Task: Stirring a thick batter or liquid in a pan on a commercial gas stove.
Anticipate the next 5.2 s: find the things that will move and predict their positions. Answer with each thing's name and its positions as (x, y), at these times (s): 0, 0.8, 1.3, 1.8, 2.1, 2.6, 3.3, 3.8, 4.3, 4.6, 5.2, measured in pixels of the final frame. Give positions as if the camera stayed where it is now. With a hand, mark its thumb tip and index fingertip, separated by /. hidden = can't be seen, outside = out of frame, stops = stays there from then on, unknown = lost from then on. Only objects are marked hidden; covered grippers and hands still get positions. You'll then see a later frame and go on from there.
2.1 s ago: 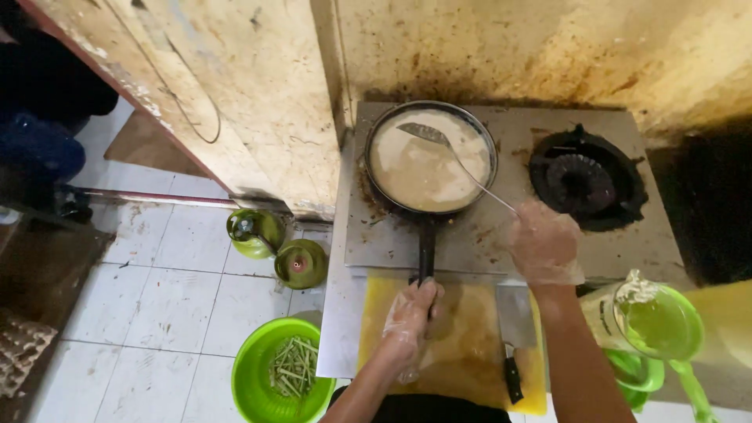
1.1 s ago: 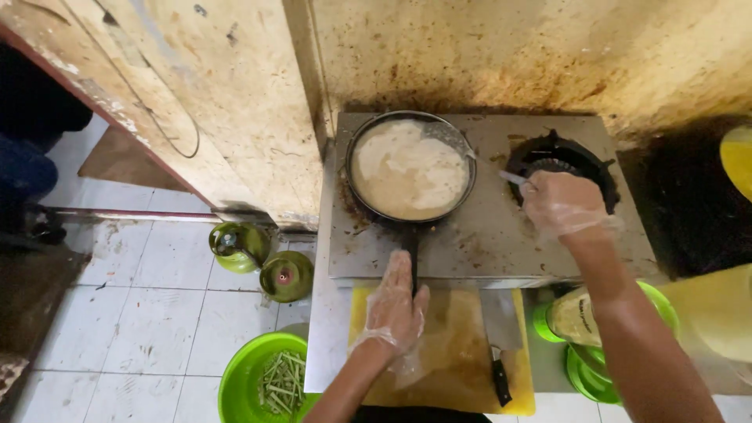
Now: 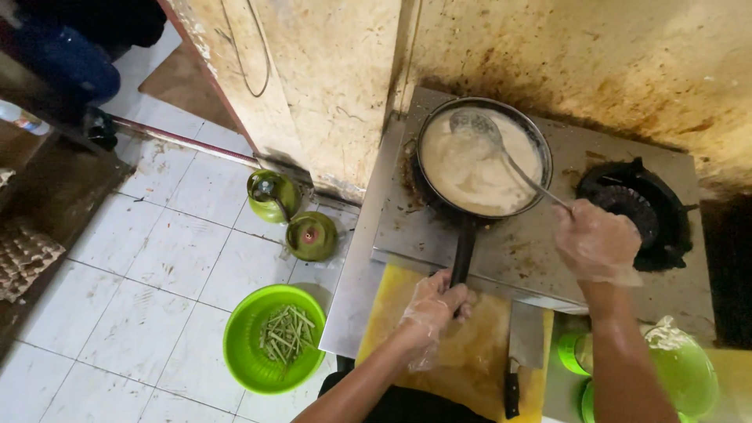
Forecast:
metal slotted skimmer ladle: (512, 165) (565, 151) (526, 213) (497, 192) (505, 186) (547, 168) (508, 189) (521, 181) (522, 180) (521, 179) (531, 177)
right hand: (561, 205)/(572, 209) (631, 180)/(644, 190) (579, 259)/(581, 271) (524, 237)/(531, 251) (529, 240)/(548, 251) (578, 218)/(590, 227) (539, 235)/(556, 257) (557, 232)/(569, 244) (566, 229)/(573, 249) (571, 228)/(578, 248) (573, 227)/(582, 244)

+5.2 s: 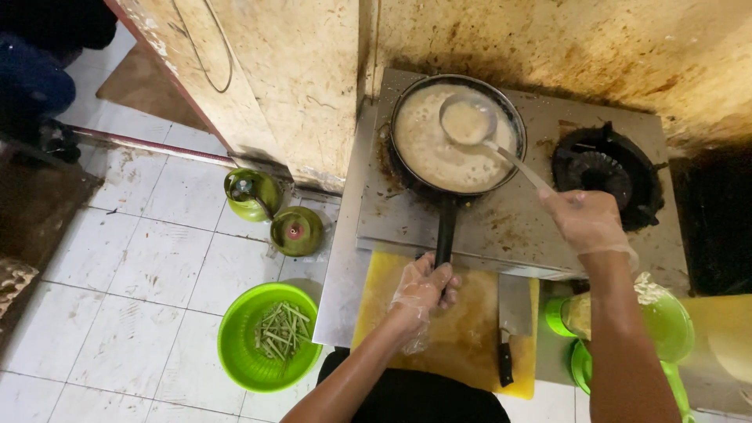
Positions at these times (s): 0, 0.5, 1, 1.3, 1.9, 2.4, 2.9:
metal slotted skimmer ladle: (502, 153) (515, 152) (493, 177) (476, 168) (518, 149) (493, 168) (475, 163)
right hand: (546, 198)/(556, 213) (550, 190)/(564, 192) (522, 211)/(539, 224) (507, 211)/(522, 230) (549, 189)/(562, 198) (518, 207)/(532, 207) (505, 212)/(515, 233)

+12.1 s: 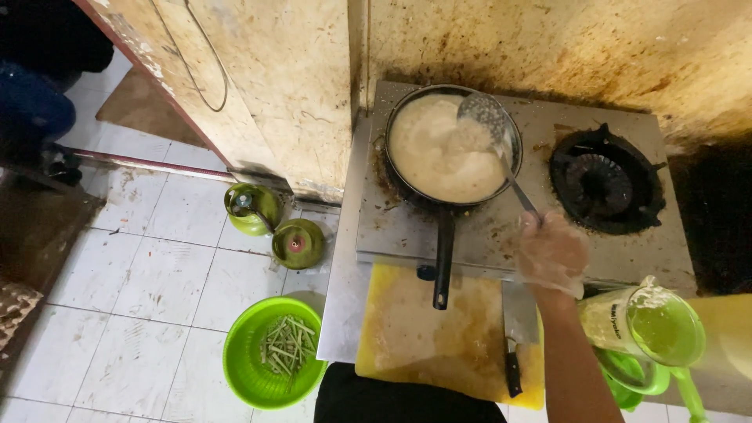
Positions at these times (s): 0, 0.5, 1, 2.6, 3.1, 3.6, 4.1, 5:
metal slotted skimmer ladle: (506, 168) (484, 199) (497, 199) (517, 134) (493, 116) (527, 162) (496, 173) (513, 168)
right hand: (532, 217)/(543, 226) (510, 247)/(502, 259) (576, 302)/(570, 299) (611, 167)/(604, 170) (586, 103)/(573, 96) (587, 183)/(587, 199) (553, 202)/(572, 214) (564, 198)/(574, 220)

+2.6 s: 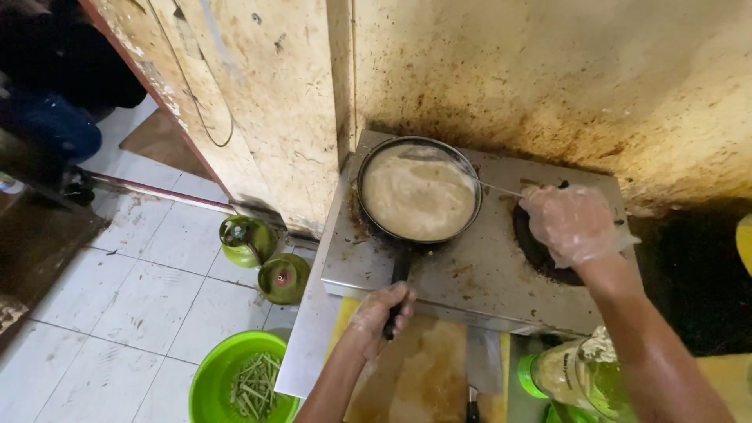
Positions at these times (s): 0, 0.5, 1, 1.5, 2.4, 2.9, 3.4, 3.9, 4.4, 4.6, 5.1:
metal slotted skimmer ladle: (476, 180) (461, 163) (487, 207) (458, 214) (474, 210) (455, 191) (484, 182) (443, 223) (482, 177) (482, 188) (442, 226)
right hand: (541, 212)/(537, 214) (529, 157)/(519, 149) (526, 226)/(528, 240) (494, 241)/(513, 254) (505, 238)/(516, 259) (493, 215)/(503, 223) (517, 205)/(522, 219) (471, 254)/(477, 277) (505, 197)/(516, 206) (503, 217)/(515, 230) (467, 256)/(473, 282)

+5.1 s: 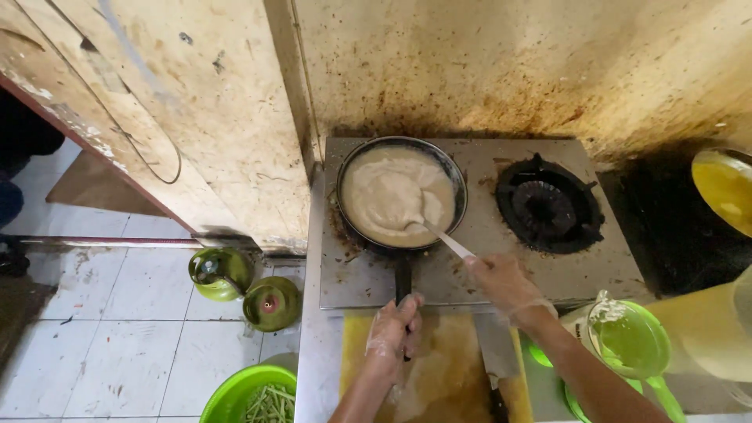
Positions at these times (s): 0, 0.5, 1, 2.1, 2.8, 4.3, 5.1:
metal slotted skimmer ladle: (432, 229) (448, 183) (445, 222) (436, 201) (436, 196) (457, 183) (419, 237)
right hand: (473, 262)/(483, 286) (490, 209)/(505, 215) (480, 250)/(490, 269) (487, 241)/(501, 249) (469, 220)/(479, 232) (501, 210)/(517, 220) (447, 273)/(466, 295)

